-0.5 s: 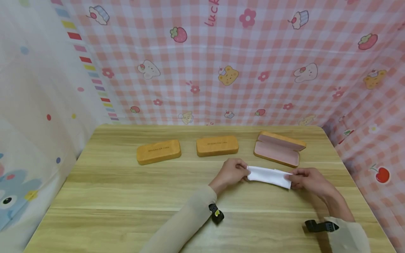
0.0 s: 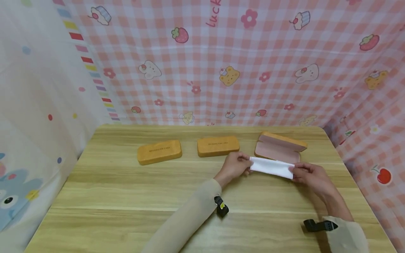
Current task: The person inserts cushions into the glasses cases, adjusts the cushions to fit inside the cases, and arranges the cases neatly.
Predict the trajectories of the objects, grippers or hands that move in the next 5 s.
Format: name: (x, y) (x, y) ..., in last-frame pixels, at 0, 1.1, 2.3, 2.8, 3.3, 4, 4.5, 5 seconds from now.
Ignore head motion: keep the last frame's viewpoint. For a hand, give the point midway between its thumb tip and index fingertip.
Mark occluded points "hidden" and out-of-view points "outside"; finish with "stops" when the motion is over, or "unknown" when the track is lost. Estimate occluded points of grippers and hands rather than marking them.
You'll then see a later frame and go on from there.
white folded cloth: (272, 167) (280, 153) stops
left hand: (250, 161) (258, 147) (256, 144) (257, 141) (258, 134) stops
right hand: (284, 166) (292, 153) (291, 155) (293, 156) (299, 147) (296, 147) stops

